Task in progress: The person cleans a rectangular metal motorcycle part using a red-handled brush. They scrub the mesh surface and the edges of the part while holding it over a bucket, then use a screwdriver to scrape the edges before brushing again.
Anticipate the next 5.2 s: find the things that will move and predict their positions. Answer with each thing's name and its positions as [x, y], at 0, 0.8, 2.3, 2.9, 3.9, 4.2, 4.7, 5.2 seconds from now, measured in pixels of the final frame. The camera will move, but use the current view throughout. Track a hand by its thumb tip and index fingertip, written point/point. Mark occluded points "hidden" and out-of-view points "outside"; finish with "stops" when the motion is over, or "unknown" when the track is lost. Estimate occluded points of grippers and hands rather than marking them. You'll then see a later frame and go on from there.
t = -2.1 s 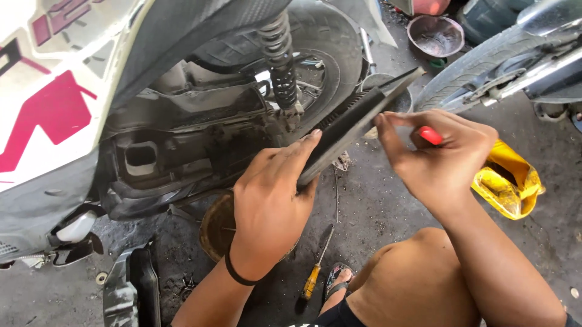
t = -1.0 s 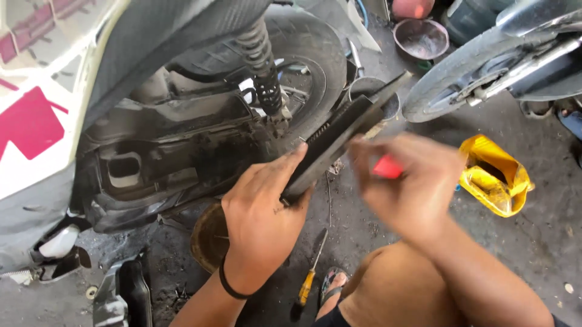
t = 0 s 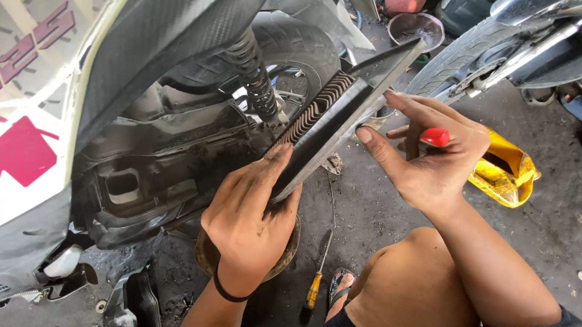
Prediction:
black rectangular air filter with metal mesh: [335, 118] [334, 124] [336, 130] [339, 137] [313, 105] [286, 110] [294, 115] [301, 126]
red-handled paintbrush: [434, 141] [416, 148] [401, 141] [434, 123] [388, 106] [407, 101] [337, 178] [342, 173]
left hand: [298, 170]/[289, 153] [297, 164]/[288, 149] [325, 184]/[300, 148] [311, 179]/[303, 148] [268, 164]/[244, 130] [253, 167]/[220, 135] [263, 180]/[238, 149] [277, 185]/[249, 156]
right hand: [362, 128]/[390, 100] [385, 110]/[383, 101] [359, 129]/[376, 96] [392, 88]/[422, 63] [394, 53]/[383, 78] [406, 49]/[403, 52] [285, 155]/[291, 138] [338, 142]/[321, 134]

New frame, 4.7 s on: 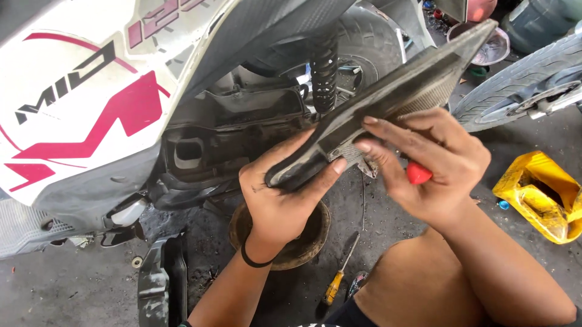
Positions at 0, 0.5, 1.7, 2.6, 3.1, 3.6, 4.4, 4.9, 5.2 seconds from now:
black rectangular air filter with metal mesh: [387, 104] [391, 117] [367, 94] [382, 116] [391, 112] [391, 119] [382, 115] [384, 112] [384, 110]
red-handled paintbrush: [416, 174] [415, 171] [494, 107] [432, 143] [430, 163] [440, 167] [444, 147] [461, 147] [448, 180]
left hand: [342, 164]/[321, 131] [354, 171]/[332, 139] [330, 146]/[322, 136] [352, 159]/[346, 147] [354, 158]/[351, 151] [357, 162]/[350, 156] [354, 164]/[343, 158] stops
right hand: [362, 144]/[374, 128] [417, 139]/[399, 129] [476, 99]/[463, 102] [390, 126]/[409, 156] [377, 143]/[386, 155] [411, 140]/[405, 157] [395, 114]/[412, 143] [395, 120]/[406, 139] [396, 135]/[410, 170]

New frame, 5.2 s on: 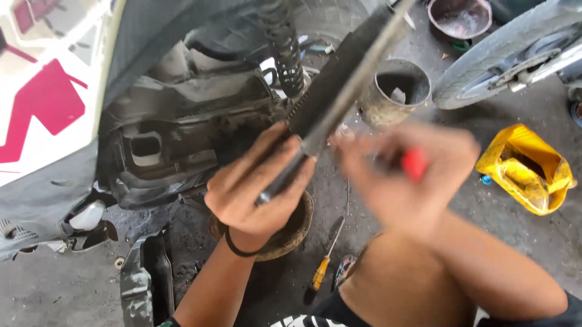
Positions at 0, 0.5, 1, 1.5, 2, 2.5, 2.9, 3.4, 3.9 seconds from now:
black rectangular air filter with metal mesh: [338, 91] [344, 84] [348, 91] [343, 97] [347, 90] [349, 95] [343, 91] [348, 99] [346, 99]
red-handled paintbrush: [406, 163] [430, 122] [451, 89] [437, 102] [421, 134] [405, 146] [449, 89] [462, 92] [501, 98]
left hand: [313, 149]/[294, 142] [315, 147]/[299, 141] [317, 150]/[303, 143] [316, 155]/[307, 157] [314, 163]/[294, 162] [314, 164]/[298, 160] [312, 166]/[294, 163] [306, 169]/[287, 166] [303, 166]/[276, 162]
right hand: [353, 118]/[368, 154] [352, 103]/[369, 117] [393, 84]/[389, 104] [369, 106]/[389, 131] [361, 99]/[373, 131] [373, 110]/[396, 130] [393, 59]/[403, 91] [410, 60]/[427, 89] [503, 29]/[537, 14]

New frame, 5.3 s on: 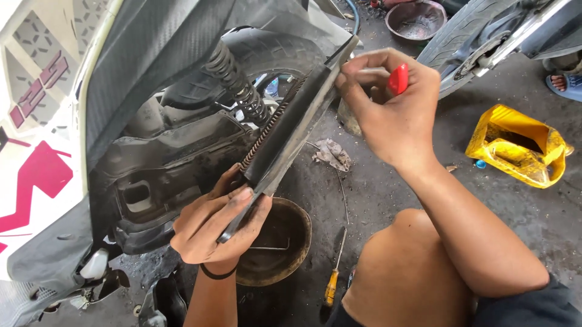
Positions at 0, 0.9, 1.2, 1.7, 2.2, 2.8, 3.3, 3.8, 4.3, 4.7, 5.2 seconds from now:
black rectangular air filter with metal mesh: [291, 132] [301, 128] [291, 126] [298, 129] [293, 122] [295, 130] [290, 127] [287, 124] [271, 111] [278, 118] [275, 112]
red-handled paintbrush: [393, 86] [378, 105] [349, 119] [372, 104] [341, 127] [368, 103] [373, 105] [385, 97] [335, 132] [326, 171] [297, 211]
left hand: [269, 193]/[246, 195] [276, 189]/[255, 187] [272, 186]/[244, 186] [281, 191]/[255, 186] [277, 188]/[250, 192] [277, 190]/[252, 190] [275, 186]/[248, 188] [276, 178]/[245, 178] [262, 166]/[230, 170] [269, 179]/[241, 180] [261, 173]/[238, 167]
right hand: [339, 76]/[345, 74] [349, 73]/[371, 53] [298, 127]/[340, 67] [348, 69]/[376, 60] [283, 151]/[339, 79] [347, 63]/[368, 55] [319, 95]/[361, 54] [360, 55]/[389, 44] [291, 144]/[294, 106] [278, 158]/[278, 146] [267, 204]/[250, 213]

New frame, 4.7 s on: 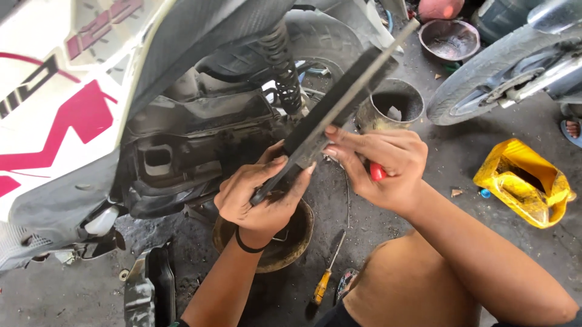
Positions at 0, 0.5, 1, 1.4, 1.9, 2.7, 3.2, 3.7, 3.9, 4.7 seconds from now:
black rectangular air filter with metal mesh: [336, 107] [338, 100] [328, 94] [353, 111] [348, 122] [352, 115] [353, 117] [335, 99] [341, 101] [340, 106]
red-handled paintbrush: [376, 171] [342, 206] [416, 153] [400, 174] [406, 175] [399, 166] [396, 166] [392, 194] [402, 161] [398, 153]
left hand: [311, 168]/[285, 163] [308, 160]/[286, 149] [302, 160]/[273, 158] [315, 179]/[288, 173] [313, 178]/[291, 172] [314, 172]/[291, 164] [313, 174]/[292, 166] [302, 168]/[278, 165] [311, 169]/[291, 167] [316, 168]/[303, 170]
right hand: [326, 148]/[329, 136] [309, 194]/[293, 200] [352, 143]/[376, 116] [349, 149]/[365, 130] [363, 145]/[363, 152] [347, 151]/[357, 136] [343, 158]/[361, 136] [331, 179]/[356, 182] [356, 135]/[361, 132] [355, 129]/[355, 135]

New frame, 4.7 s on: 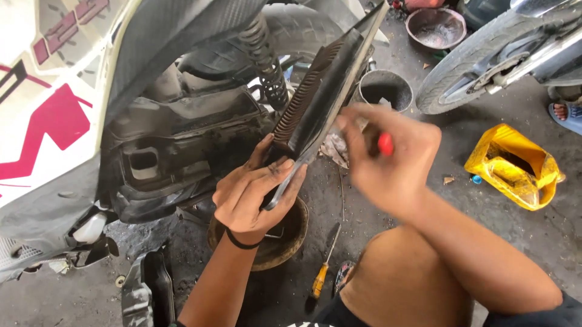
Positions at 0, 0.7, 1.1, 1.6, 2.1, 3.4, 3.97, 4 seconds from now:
black rectangular air filter with metal mesh: [323, 100] [327, 102] [326, 106] [332, 100] [337, 109] [343, 111] [339, 109] [338, 108]
red-handled paintbrush: [382, 144] [386, 147] [394, 113] [395, 141] [457, 98] [424, 112] [457, 101] [455, 104]
left hand: [303, 163]/[289, 166] [304, 165]/[286, 167] [300, 167]/[277, 167] [302, 172]/[271, 171] [312, 170]/[277, 165] [310, 175]/[289, 172] [311, 172]/[280, 167] [310, 172]/[277, 167]
right hand: [339, 122]/[339, 129] [353, 111]/[347, 118] [362, 90]/[362, 90] [326, 141]/[354, 127] [409, 62]/[410, 67] [394, 74]/[410, 95] [470, 33]/[454, 59] [469, 37]/[449, 54]

